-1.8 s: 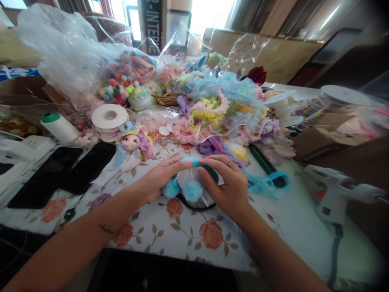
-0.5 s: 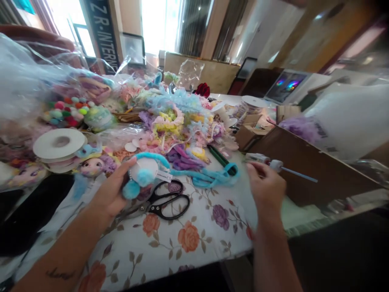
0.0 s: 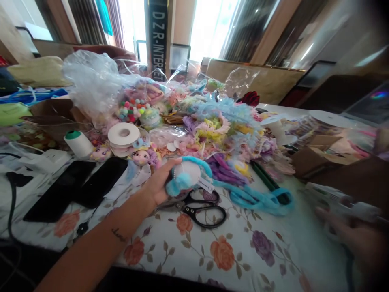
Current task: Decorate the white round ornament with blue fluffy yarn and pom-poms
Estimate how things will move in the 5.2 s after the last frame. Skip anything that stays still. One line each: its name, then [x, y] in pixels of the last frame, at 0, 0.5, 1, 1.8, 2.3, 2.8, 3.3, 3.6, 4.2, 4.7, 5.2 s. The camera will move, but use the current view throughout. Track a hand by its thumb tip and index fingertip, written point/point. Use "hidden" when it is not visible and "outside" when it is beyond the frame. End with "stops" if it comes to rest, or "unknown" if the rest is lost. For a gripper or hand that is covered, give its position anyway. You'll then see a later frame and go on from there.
white round ornament with blue pom-poms: [188, 174] [183, 171] [180, 170] [182, 172] stops
white hot glue gun: [329, 194] [314, 177] [222, 172] [220, 176] [219, 176] [219, 178] [221, 176] [220, 177] [220, 177] [221, 177] [231, 173]
blue fluffy yarn: [249, 197] [244, 194] [258, 195] [256, 196] [256, 197] [256, 197] [256, 196] [257, 196] [257, 197] [258, 197] [264, 193]

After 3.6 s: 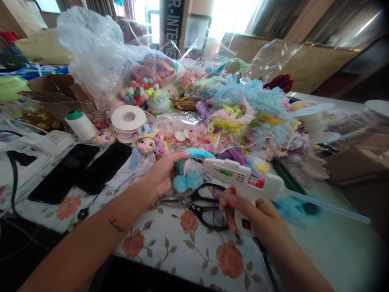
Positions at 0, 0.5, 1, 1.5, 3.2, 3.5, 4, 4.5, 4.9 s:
white round ornament with blue pom-poms: [192, 167] [192, 167] [192, 167] [194, 165] [202, 164] [198, 159] stops
white hot glue gun: [244, 181] [245, 180] [246, 181] [264, 179] outside stops
blue fluffy yarn: [290, 208] [291, 209] [292, 209] [304, 206] [284, 209] [285, 210] [281, 208] [287, 211] [283, 210]
left hand: [190, 153]/[193, 152] [190, 154]/[193, 152] [191, 153]/[194, 153] [193, 151]/[194, 153] [201, 157]/[200, 149] [199, 157]/[197, 143] [197, 162]/[193, 142] [196, 161]/[200, 139] [195, 162]/[194, 140]
right hand: [224, 191]/[223, 210] [225, 190]/[224, 208] [225, 190]/[223, 206] [241, 188]/[231, 189] [326, 226]/[326, 221] [198, 170]/[199, 171] [202, 167]/[202, 171] [203, 172]/[203, 178] [201, 170]/[199, 173]

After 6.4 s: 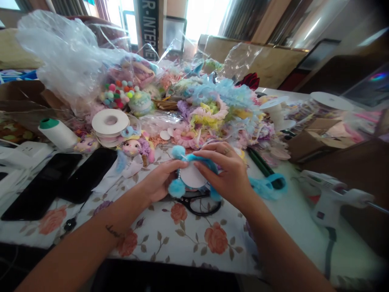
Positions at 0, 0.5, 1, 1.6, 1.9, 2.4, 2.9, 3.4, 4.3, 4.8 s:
white round ornament with blue pom-poms: [192, 174] [191, 175] [192, 174] [190, 177] [190, 172] [188, 168] [188, 165] [189, 162] stops
left hand: [189, 162]/[193, 161] [194, 167]/[194, 168] [190, 162]/[190, 167] [192, 157]/[194, 161] [188, 155]/[190, 158] [187, 155]/[189, 156] [190, 162]/[186, 148] [193, 172]/[186, 150] [191, 176]/[190, 152] [195, 174]/[188, 152]
right hand: [198, 160]/[192, 155] [199, 162]/[195, 165] [199, 160]/[194, 163] [195, 166]/[193, 163] [201, 161]/[200, 160] [205, 161]/[200, 163] [203, 169]/[201, 171] [205, 169]/[207, 176] [207, 172]/[202, 175] [204, 168]/[204, 172]

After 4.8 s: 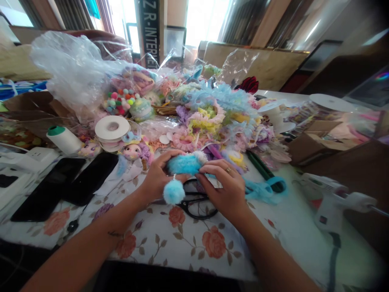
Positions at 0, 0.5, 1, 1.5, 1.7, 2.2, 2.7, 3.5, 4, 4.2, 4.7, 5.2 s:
white round ornament with blue pom-poms: [184, 165] [184, 167] [190, 171] [181, 161] [184, 164] [180, 163] [184, 164] [187, 165] [173, 150] [172, 148] [188, 163] [194, 170]
blue fluffy yarn: [257, 191] [256, 190] [257, 190] [253, 190] [250, 189] [249, 189] [249, 190] [248, 190] [242, 197] [247, 196] [251, 195] [255, 194]
left hand: [192, 177]/[185, 156] [190, 174]/[184, 156] [184, 174]/[189, 157] [187, 170]/[179, 151] [188, 172]/[183, 154] [180, 168]/[181, 154] [184, 172]/[183, 154] [190, 177]/[187, 156] [178, 158]/[165, 144] [178, 156]/[165, 142] [193, 176]/[183, 146] [188, 179]/[202, 164]
right hand: [200, 172]/[199, 175] [198, 170]/[203, 167] [192, 172]/[198, 156] [191, 172]/[198, 167] [192, 172]/[191, 172] [191, 173]/[191, 173] [194, 180]/[189, 177] [189, 196]/[181, 194] [175, 202]/[168, 193] [190, 184]/[189, 169] [203, 177]/[192, 163] [198, 174]/[193, 162]

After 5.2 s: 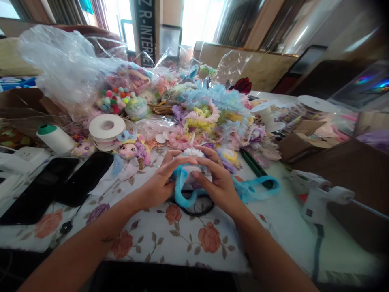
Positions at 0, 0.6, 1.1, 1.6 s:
right hand: [193, 172]/[189, 160] [197, 171]/[196, 156] [197, 175]/[191, 164] [193, 172]/[189, 158]

